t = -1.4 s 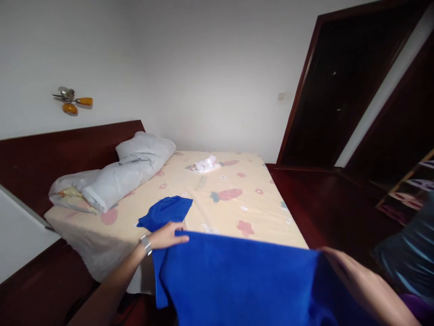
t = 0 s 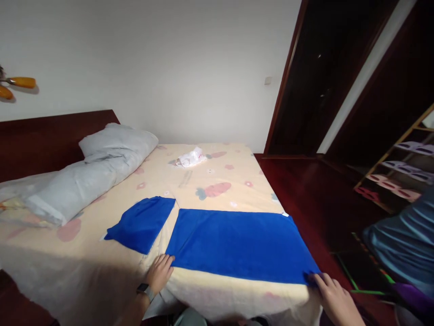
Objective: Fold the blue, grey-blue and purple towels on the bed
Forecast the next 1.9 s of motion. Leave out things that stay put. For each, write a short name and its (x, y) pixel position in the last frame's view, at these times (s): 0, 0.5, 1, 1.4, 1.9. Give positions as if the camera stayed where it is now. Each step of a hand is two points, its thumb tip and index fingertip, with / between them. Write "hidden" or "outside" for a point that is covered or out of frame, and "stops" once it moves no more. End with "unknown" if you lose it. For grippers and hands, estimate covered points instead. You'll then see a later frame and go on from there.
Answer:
left hand: (169, 266)/(175, 263) (173, 228)/(172, 228) (178, 215)/(178, 212) (174, 248)/(173, 237) (169, 252)/(168, 238)
right hand: (318, 287)/(308, 280) (283, 257)/(283, 248) (280, 259)/(280, 247) (281, 263)/(277, 250) (283, 266)/(284, 252)

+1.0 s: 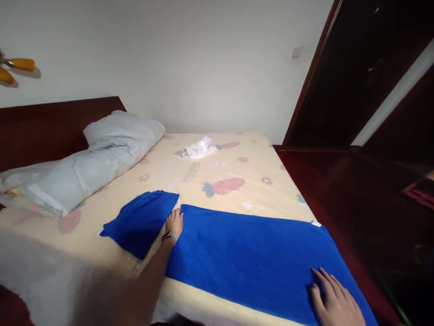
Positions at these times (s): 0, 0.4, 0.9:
left hand: (181, 214)/(180, 211) (173, 254)/(173, 240) (167, 258)/(167, 242)
right hand: (313, 289)/(312, 270) (314, 295)/(308, 273) (317, 300)/(316, 277)

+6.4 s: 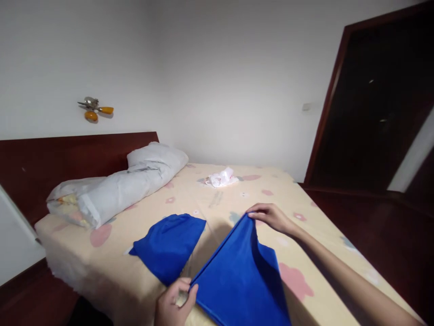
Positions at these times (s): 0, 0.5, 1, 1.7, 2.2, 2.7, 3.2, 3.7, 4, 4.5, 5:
blue towel: (241, 276) (350, 300) (288, 276) (291, 279) (295, 282) (300, 297) (301, 303) (305, 316) (305, 325) (301, 307) (302, 309)
left hand: (195, 285)/(189, 296) (223, 224)/(216, 218) (253, 224)/(251, 227) (249, 250)/(246, 258) (254, 305)/(249, 314) outside/(254, 321) outside outside outside (255, 325)/(251, 324) outside

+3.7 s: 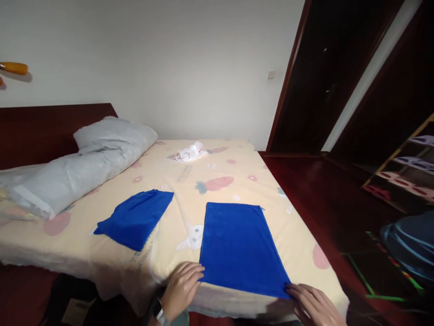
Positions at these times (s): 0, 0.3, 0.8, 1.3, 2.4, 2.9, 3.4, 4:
left hand: (197, 280)/(206, 279) (194, 281)/(205, 278) (202, 260)/(202, 260) (201, 263)/(200, 264) (213, 282)/(216, 261) (201, 274)/(212, 270) (200, 266)/(203, 259) (203, 261)/(202, 249)
right hand: (293, 303)/(282, 292) (289, 304)/(281, 289) (289, 279)/(284, 275) (284, 277)/(284, 277) (273, 289)/(267, 265) (282, 290)/(270, 272) unknown

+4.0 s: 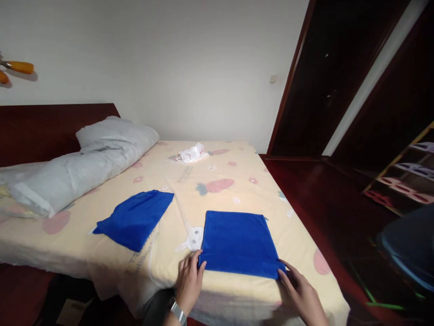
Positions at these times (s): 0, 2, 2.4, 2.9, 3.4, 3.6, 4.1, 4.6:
left hand: (204, 262)/(202, 250) (230, 278)/(233, 276) (201, 268)/(211, 256) (202, 275)/(210, 263) (203, 253)/(204, 245) (202, 254)/(204, 248) (236, 275)/(241, 255) (206, 265)/(215, 248)
right hand: (280, 271)/(280, 261) (271, 285)/(266, 261) (282, 281)/(273, 264) (287, 288)/(278, 273) (281, 264)/(277, 259) (279, 262)/(276, 250) (248, 275)/(240, 254) (276, 273)/(264, 252)

